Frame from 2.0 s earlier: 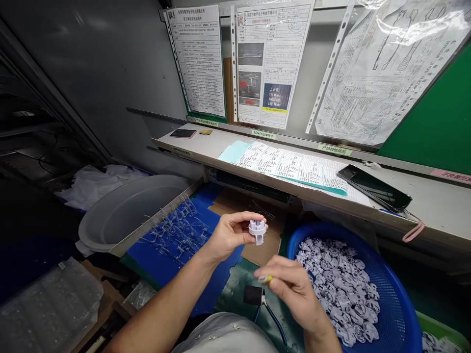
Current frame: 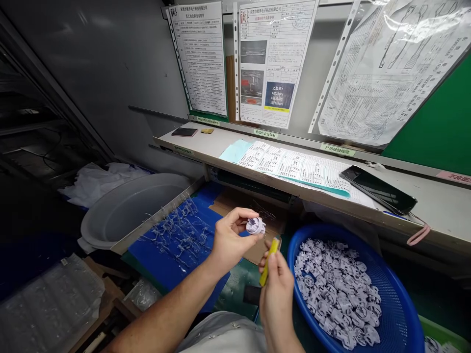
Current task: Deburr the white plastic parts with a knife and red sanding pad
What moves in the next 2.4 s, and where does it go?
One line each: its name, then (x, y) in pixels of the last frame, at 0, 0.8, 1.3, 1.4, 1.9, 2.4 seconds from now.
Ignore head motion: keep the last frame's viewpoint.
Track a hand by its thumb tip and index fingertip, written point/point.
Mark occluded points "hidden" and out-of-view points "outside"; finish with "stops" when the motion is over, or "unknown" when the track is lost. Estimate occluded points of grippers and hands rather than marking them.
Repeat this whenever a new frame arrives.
yellow-handled knife: (270, 259) (260, 251) (258, 252) (259, 252) (271, 266) (274, 298)
left hand: (263, 235)/(258, 218) (259, 234)/(256, 217) (258, 233)/(257, 217) (258, 233)/(256, 218) (260, 238)/(255, 216) (257, 233)/(251, 211)
right hand: (274, 253)/(267, 243) (260, 257)/(249, 253) (258, 256)/(247, 260) (257, 257)/(247, 259) (271, 263)/(270, 261) (248, 286)/(251, 282)

